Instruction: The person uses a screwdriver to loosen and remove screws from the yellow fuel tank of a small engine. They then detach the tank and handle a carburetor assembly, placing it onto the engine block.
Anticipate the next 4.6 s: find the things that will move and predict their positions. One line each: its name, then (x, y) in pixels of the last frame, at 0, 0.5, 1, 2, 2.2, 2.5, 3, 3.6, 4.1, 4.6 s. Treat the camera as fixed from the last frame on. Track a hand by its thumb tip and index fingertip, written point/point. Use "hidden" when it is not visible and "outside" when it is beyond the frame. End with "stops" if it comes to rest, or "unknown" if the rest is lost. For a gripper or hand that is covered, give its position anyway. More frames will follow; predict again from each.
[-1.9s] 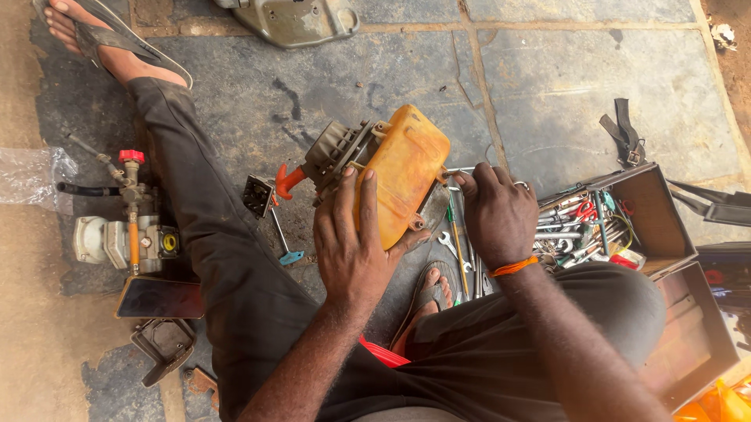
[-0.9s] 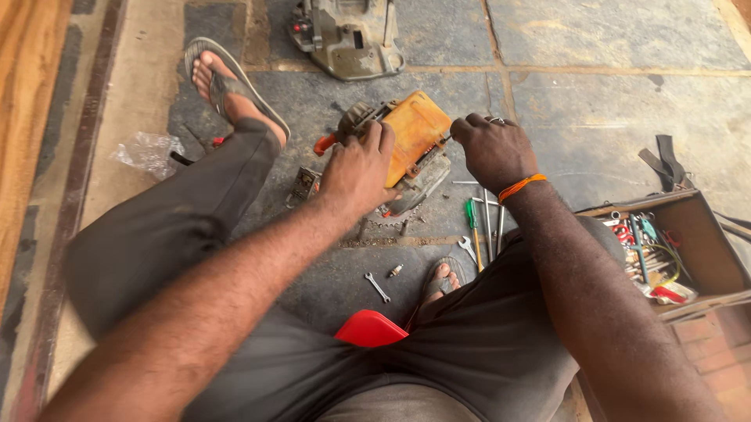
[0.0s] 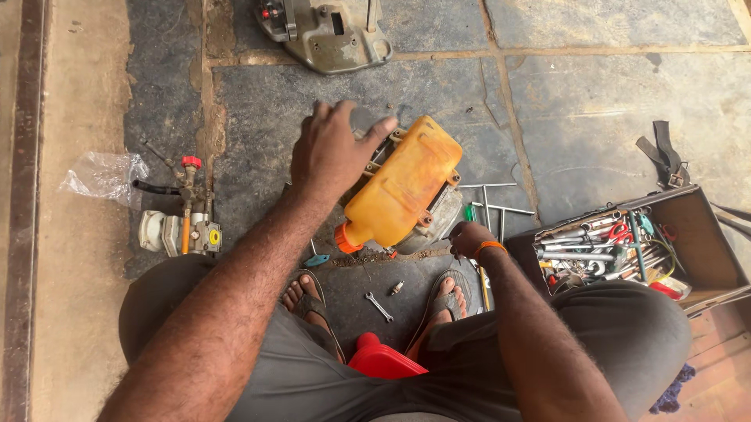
small orange engine with yellow fuel tank: (397, 188) (399, 188) (400, 189) (395, 212) (377, 223) (378, 220) (380, 219) (407, 212) (411, 207) (406, 216)
left hand: (390, 126)/(349, 109) (357, 127)/(324, 136) (358, 132)/(348, 152) (372, 143)/(349, 172) (357, 149)/(333, 174) (358, 146)/(349, 180) (377, 146)/(360, 178) (431, 147)/(404, 149) (437, 127)/(403, 136) (423, 125)/(398, 155)
right hand: (441, 238)/(439, 239) (466, 178)/(463, 187) (475, 185)/(454, 178) (488, 173)/(433, 179) (465, 185)/(421, 194) (446, 194)/(409, 208) (431, 214)/(408, 233) (441, 223)/(412, 240) (444, 223)/(442, 222) (476, 194)/(462, 194)

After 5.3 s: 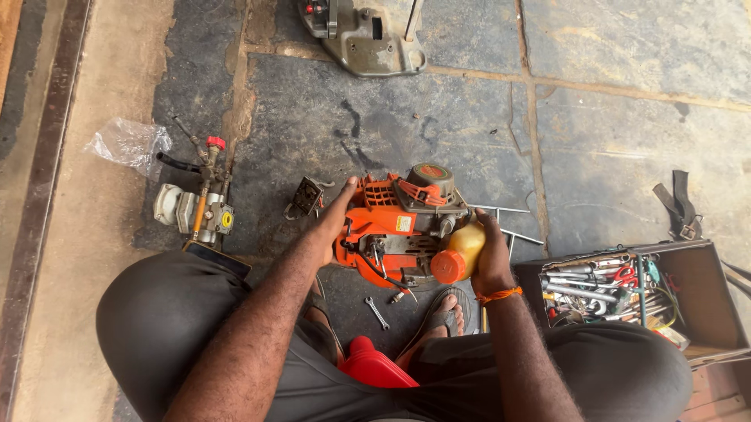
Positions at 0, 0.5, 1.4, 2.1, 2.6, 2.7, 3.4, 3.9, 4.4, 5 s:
small orange engine with yellow fuel tank: (405, 231) (413, 214) (417, 211) (410, 206) stops
metal carburetor: hidden hidden hidden hidden hidden hidden hidden (314, 96) (464, 186) (493, 191)
dark air filter housing with orange lever: (306, 196) (306, 196) (306, 196) (311, 195) (314, 194) (312, 193) (313, 191) (294, 92) (440, 182) (466, 167)
left hand: (349, 179)/(359, 197) (370, 151)/(352, 167) (410, 147)/(366, 146) (373, 141)/(341, 139) (315, 180)/(293, 192) (317, 186)/(295, 197) (331, 199)/(298, 186) (290, 76)/(308, 77) (466, 196)/(449, 165) (486, 222)/(462, 136)
right hand: (482, 214)/(466, 214) (486, 227)/(449, 224) (483, 228)/(470, 221) (481, 220)/(484, 209) (536, 221)/(550, 184) (533, 236)/(541, 192) (523, 266)/(539, 233) (488, 251)/(497, 208) (477, 212)/(456, 195) (491, 217)/(489, 176)

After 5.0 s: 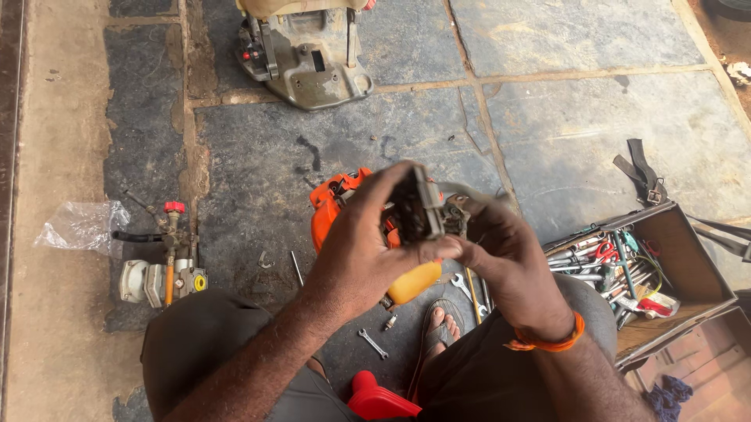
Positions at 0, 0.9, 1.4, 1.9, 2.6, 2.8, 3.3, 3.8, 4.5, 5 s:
metal carburetor: (455, 216) (470, 209) (455, 215) (478, 213) (408, 175) (402, 179) (394, 179) (393, 184) (382, 196) (380, 197)
dark air filter housing with orange lever: (417, 209) (176, 147) (257, 253) (265, 257) (257, 256) stops
left hand: (452, 253)/(413, 169) (159, 110)/(181, 130) (279, 233)/(272, 253) (279, 233)/(257, 255) (384, 201)/(355, 179) (381, 206)/(358, 205) (358, 218)/(356, 204) (359, 212)/(364, 208) (375, 217)/(369, 205) (376, 217)/(369, 205)
right hand: (457, 244)/(448, 199) (489, 201)/(464, 194) (474, 205)/(443, 205) (499, 188)/(454, 221) (403, 200)/(412, 172) (393, 199)/(403, 173) (387, 202)/(394, 173) (393, 204)/(395, 177) (375, 220)/(381, 184) (372, 219)/(378, 183)

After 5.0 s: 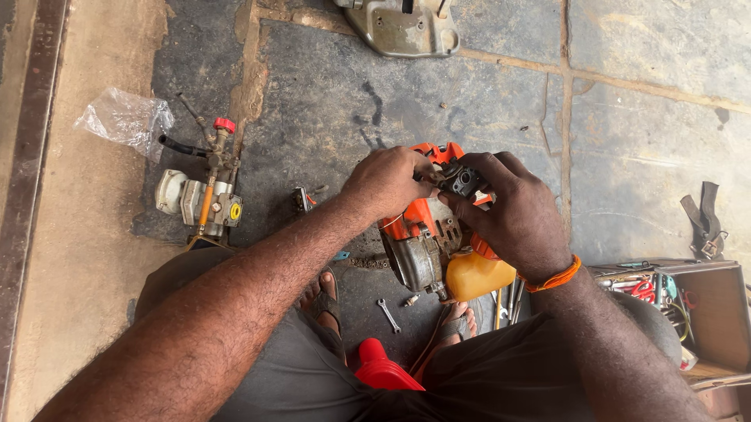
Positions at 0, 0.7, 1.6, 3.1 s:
metal carburetor: (461, 179) (485, 168) (467, 176) (451, 177)
left hand: (437, 196)/(431, 181) (438, 195)/(435, 186) (437, 198)/(437, 183) (427, 176)/(422, 175)
right hand: (445, 200)/(462, 163) (475, 188)/(483, 154) (453, 199)/(470, 158) (449, 201)/(467, 169)

